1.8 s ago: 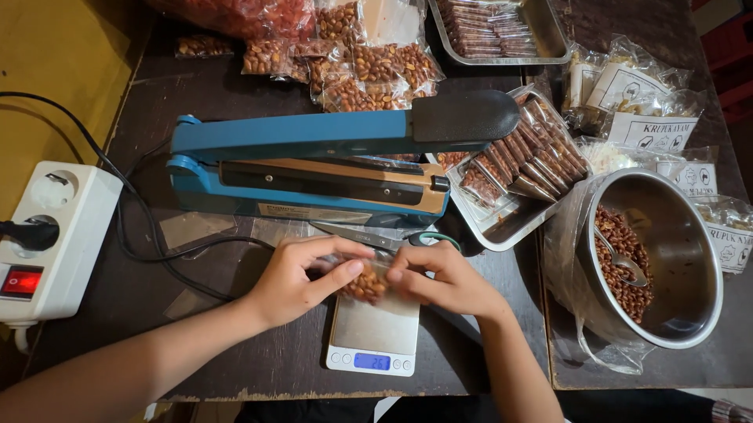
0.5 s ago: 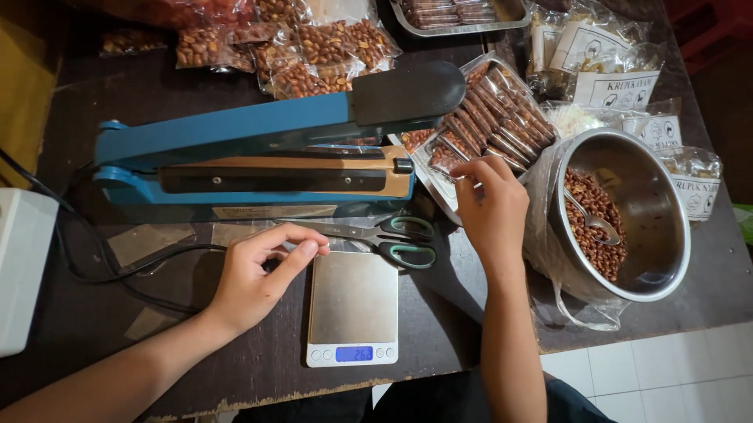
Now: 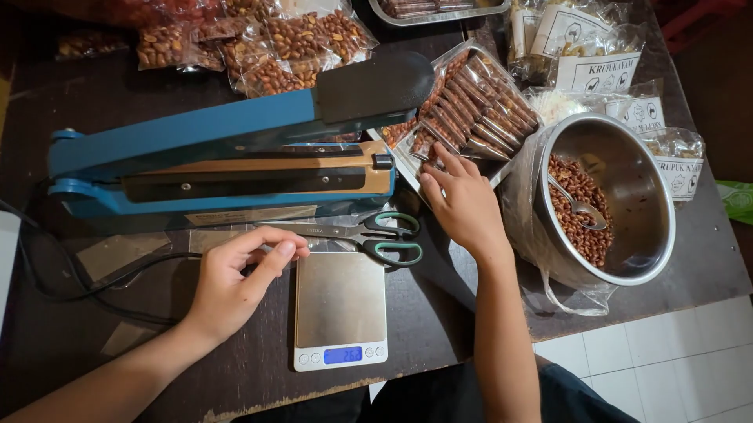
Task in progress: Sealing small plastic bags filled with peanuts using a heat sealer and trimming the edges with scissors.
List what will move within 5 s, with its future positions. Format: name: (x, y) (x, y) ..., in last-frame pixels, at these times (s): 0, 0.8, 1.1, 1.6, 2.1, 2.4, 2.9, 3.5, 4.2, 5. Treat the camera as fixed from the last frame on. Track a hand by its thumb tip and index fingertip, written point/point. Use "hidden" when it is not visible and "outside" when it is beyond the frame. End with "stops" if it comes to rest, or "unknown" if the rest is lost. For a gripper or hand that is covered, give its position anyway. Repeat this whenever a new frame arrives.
small clear bag of peanuts: (428, 146) (429, 171) (354, 217) (324, 234) (308, 243) (308, 235) (295, 255) (294, 250) (329, 227) (306, 212)
left hand: (293, 243)/(304, 245) (293, 245)/(304, 241) (312, 267)/(314, 237) (319, 279)/(310, 232) (314, 274)/(303, 240) (304, 263)/(288, 263) (308, 267)/(302, 249) (301, 261)/(303, 258) (301, 252)/(313, 238) (286, 234)/(300, 230)
right hand: (425, 177)/(423, 172) (448, 174)/(464, 172) (375, 222)/(378, 176) (338, 251)/(341, 214) (322, 269)/(333, 244) (318, 263)/(323, 248) (322, 252)/(323, 254) (315, 256)/(316, 254) (367, 207)/(362, 200) (344, 222)/(350, 201)

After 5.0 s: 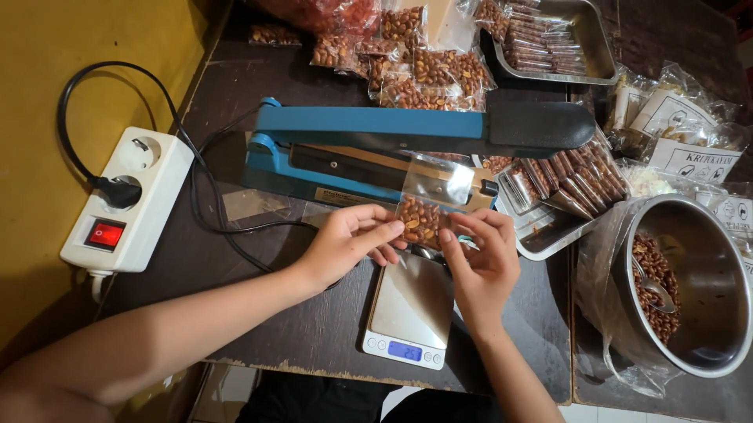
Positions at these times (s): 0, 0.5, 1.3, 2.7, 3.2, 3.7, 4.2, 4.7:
small clear bag of peanuts: (424, 211) (414, 211) (404, 193) (391, 187) stops
blue heat sealer with hinged arm: (388, 156) (388, 156) (376, 155) (375, 165) stops
left hand: (401, 226)/(406, 227) (410, 238)/(411, 235) (390, 212)/(394, 221) (385, 194)/(390, 207) (385, 196)/(391, 219) (384, 196)/(396, 220) stops
right hand: (451, 230)/(460, 213) (445, 232)/(450, 219) (478, 107)/(491, 84) (446, 139)/(452, 149) (444, 140)/(456, 159) stops

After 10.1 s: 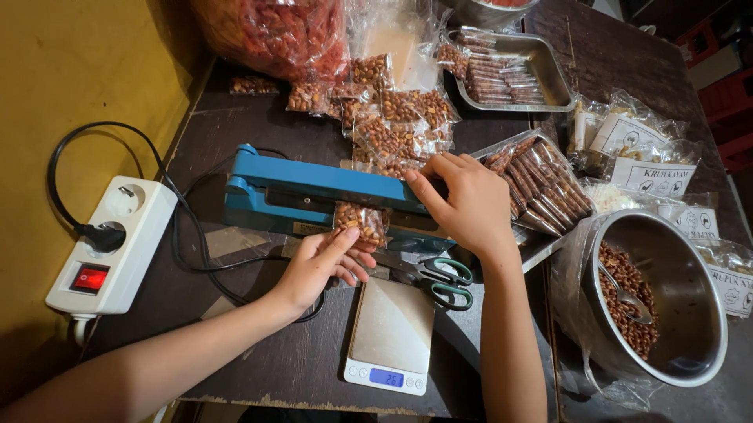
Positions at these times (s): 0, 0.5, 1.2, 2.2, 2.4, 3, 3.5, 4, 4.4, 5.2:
left hand: (356, 229)/(373, 250) (355, 228)/(372, 250) (356, 228)/(373, 250) (356, 229)/(372, 252) (355, 230)/(372, 252) (355, 229)/(372, 251) (356, 229)/(372, 251) (356, 229)/(372, 251) (356, 229)/(372, 251) (368, 244)/(374, 263)
right hand: (408, 176)/(425, 189) (408, 176)/(425, 189) (408, 175)/(425, 189) (413, 174)/(421, 186) (412, 174)/(420, 186) (412, 174)/(420, 186) (411, 174)/(421, 184) (412, 173)/(423, 182) (411, 174)/(424, 179) (453, 161)/(455, 149)

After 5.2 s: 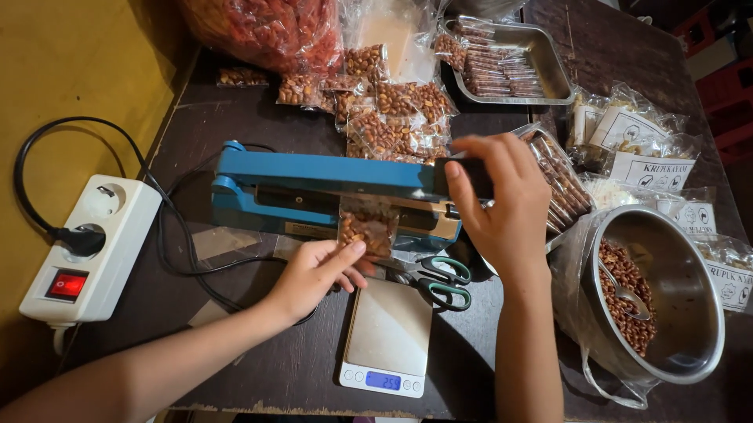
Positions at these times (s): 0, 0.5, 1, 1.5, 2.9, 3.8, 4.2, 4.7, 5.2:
small clear bag of peanuts: (367, 226) (385, 240) (388, 249) (380, 246) (370, 257) (362, 246) (361, 249) (370, 261) (371, 264)
left hand: (363, 245)/(369, 264) (376, 274)/(376, 294) (382, 278)/(374, 300) (379, 272)/(380, 242) (362, 251)/(365, 249) (367, 248)/(370, 246) (363, 252)/(357, 244) (378, 267)/(375, 247) (380, 279)/(380, 245)
right hand: (453, 160)/(455, 147) (492, 158)/(508, 135) (423, 243)/(429, 220) (405, 242)/(418, 220) (382, 256)/(408, 209) (374, 255)/(374, 243) (382, 251)/(379, 243) (391, 262)/(394, 262) (400, 266)/(401, 267)

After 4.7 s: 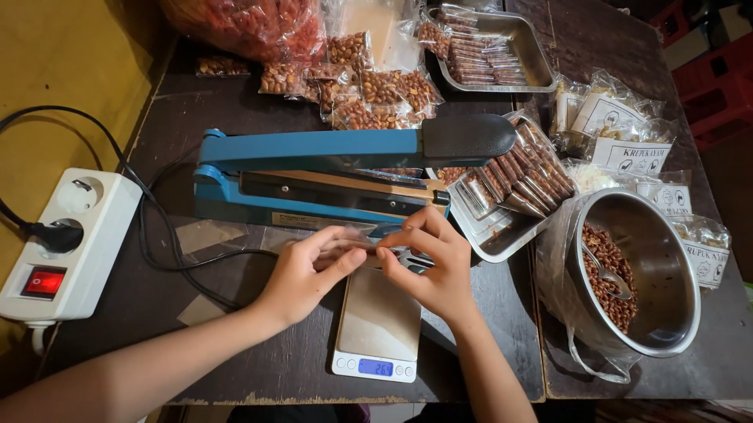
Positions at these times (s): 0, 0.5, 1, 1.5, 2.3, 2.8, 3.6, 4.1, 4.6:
small clear bag of peanuts: (356, 247) (358, 250) (362, 250) (368, 252) (360, 256) (360, 249) (366, 262) (357, 248) (352, 240)
scissors with green and black handles: (404, 258) (404, 258) (404, 258) (404, 258) (404, 258) (404, 258) (405, 264) (409, 259) (446, 262)
left hand: (365, 252)/(362, 234) (367, 263)/(366, 231) (366, 256)/(374, 252) (368, 258)/(375, 255) (364, 259)/(367, 242) (363, 255)/(367, 247) (354, 259)/(362, 252) (358, 249)/(363, 243) (350, 244)/(355, 237)
right hand: (378, 246)/(380, 246) (387, 250)/(388, 250) (381, 253)/(385, 254) (383, 254)/(387, 256) (384, 253)/(385, 255) (382, 258)/(384, 255) (434, 279)/(426, 265) (435, 283)/(421, 251) (471, 283)/(456, 242)

